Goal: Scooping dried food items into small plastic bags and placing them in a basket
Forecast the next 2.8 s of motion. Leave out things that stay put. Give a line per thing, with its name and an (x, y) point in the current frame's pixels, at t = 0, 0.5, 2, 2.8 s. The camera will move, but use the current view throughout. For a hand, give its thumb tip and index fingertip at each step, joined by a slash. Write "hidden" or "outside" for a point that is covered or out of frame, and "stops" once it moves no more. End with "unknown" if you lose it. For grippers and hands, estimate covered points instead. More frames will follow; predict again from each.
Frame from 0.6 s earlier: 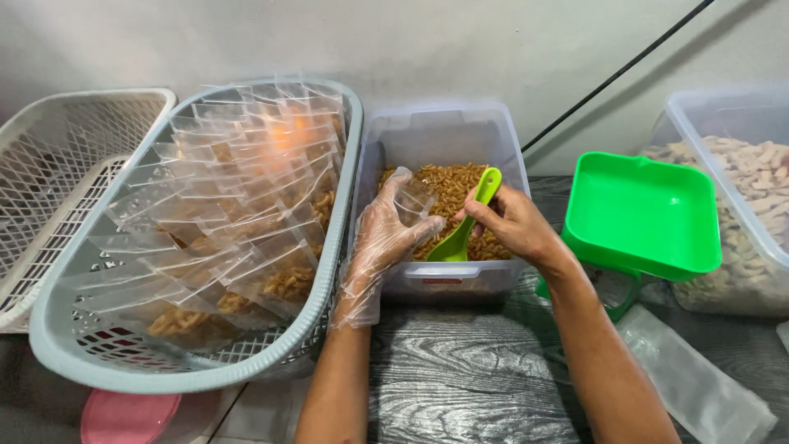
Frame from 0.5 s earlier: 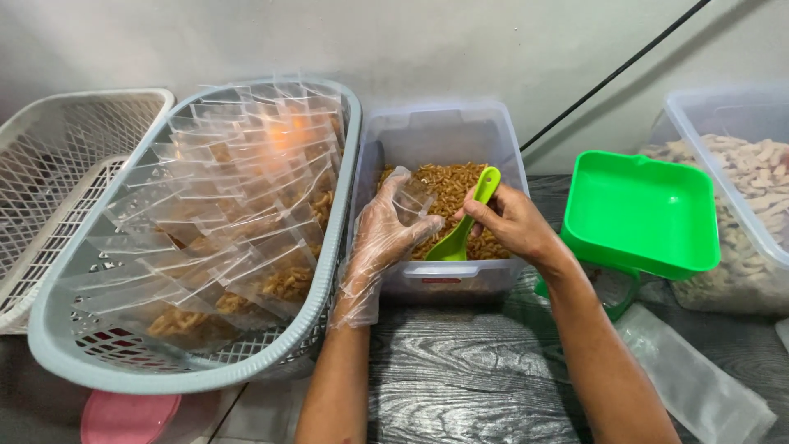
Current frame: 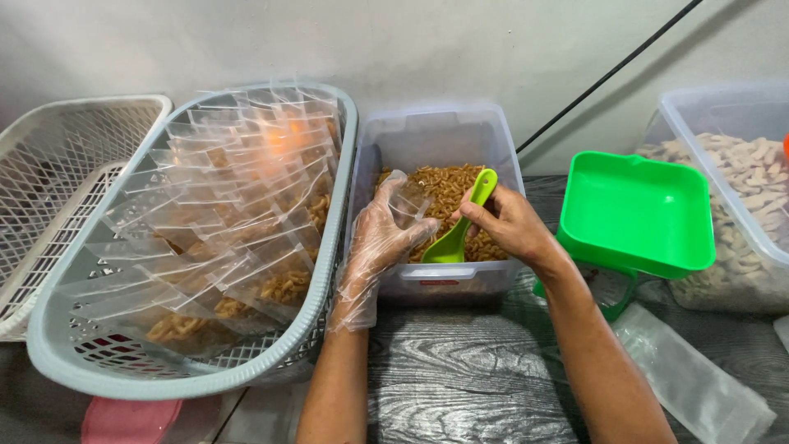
right hand: (461, 206)/(458, 203) (458, 207)/(457, 200) (451, 221)/(449, 222) (475, 188)/(462, 208)

